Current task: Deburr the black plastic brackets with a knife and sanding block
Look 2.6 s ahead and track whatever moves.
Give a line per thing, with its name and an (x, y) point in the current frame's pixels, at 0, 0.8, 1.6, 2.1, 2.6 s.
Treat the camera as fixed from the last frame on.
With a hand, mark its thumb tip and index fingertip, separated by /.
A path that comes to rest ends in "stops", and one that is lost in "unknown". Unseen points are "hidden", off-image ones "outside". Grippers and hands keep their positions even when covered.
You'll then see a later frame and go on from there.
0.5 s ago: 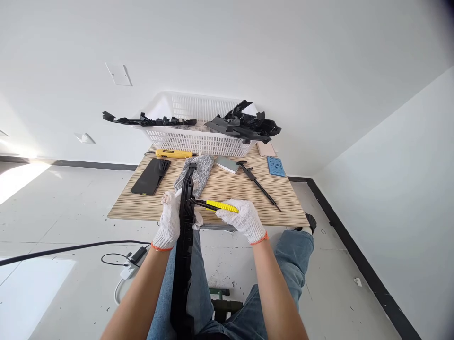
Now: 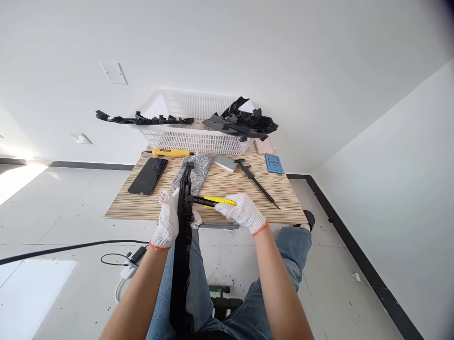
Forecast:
yellow and black utility knife: (215, 201) (214, 202) (215, 206) (215, 209) (235, 199)
right hand: (213, 206)/(223, 214) (213, 207)/(227, 211) (216, 209)/(222, 213) (215, 207)/(224, 214) (236, 196)/(230, 206)

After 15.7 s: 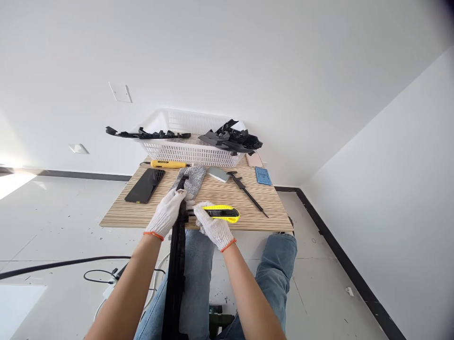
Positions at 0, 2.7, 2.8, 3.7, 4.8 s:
long black plastic bracket: (177, 260) (180, 261) (180, 262) (181, 267) (182, 267)
left hand: (186, 190)/(188, 193) (193, 221)/(190, 230) (194, 222)/(191, 229) (194, 224)/(192, 227) (193, 226)/(192, 225)

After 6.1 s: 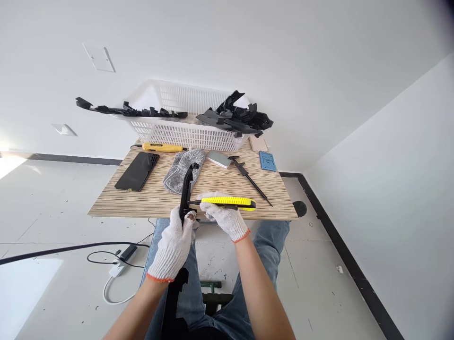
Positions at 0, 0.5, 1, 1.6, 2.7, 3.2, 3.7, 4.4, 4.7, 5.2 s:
long black plastic bracket: (178, 255) (179, 255) (178, 255) (178, 255) (180, 254) (181, 255) (180, 250) (178, 249) (175, 250) (185, 248)
yellow and black utility knife: (224, 203) (222, 208) (221, 208) (224, 204) (223, 204) (223, 203) (221, 204) (222, 181) stops
grey cloth: (184, 170) (184, 170) (184, 170) (184, 170) (184, 170) (184, 170) (184, 170) (184, 170) (179, 182) (165, 175)
left hand: (190, 215)/(188, 214) (189, 216)/(187, 214) (188, 217)/(186, 213) (190, 212)/(187, 212) (188, 211)/(187, 210) (189, 216)/(187, 209) (193, 169)/(191, 164) (182, 163)/(192, 171) (187, 192)/(192, 190) (186, 184)/(181, 172)
right hand: (200, 204)/(197, 198) (196, 209)/(193, 202) (194, 210)/(191, 202) (199, 204)/(196, 195) (198, 202)/(197, 197) (197, 202)/(196, 200) (194, 206)/(193, 199) (200, 168)/(200, 174) (200, 174)/(201, 180) (202, 174)/(203, 177)

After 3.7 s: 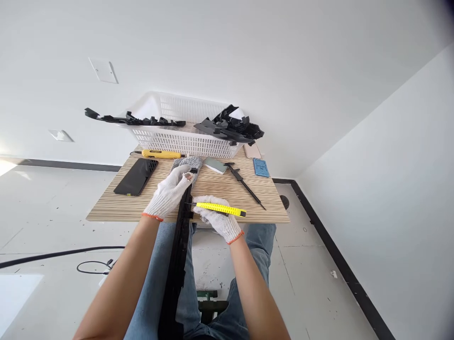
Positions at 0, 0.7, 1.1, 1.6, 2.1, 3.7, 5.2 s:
yellow and black utility knife: (218, 208) (218, 186) (219, 188) (220, 188) (214, 190) (211, 218) (212, 221)
grey cloth: (184, 171) (184, 171) (179, 186) (164, 180) stops
left hand: (192, 175)/(190, 170) (181, 169)/(191, 177) (186, 196)/(191, 195) (184, 189)/(180, 178) unknown
right hand: (193, 209)/(192, 203) (198, 174)/(198, 179) (199, 179)/(198, 185) (200, 179)/(201, 182) (191, 189)/(192, 191) (191, 214)/(193, 211) (198, 207)/(195, 210)

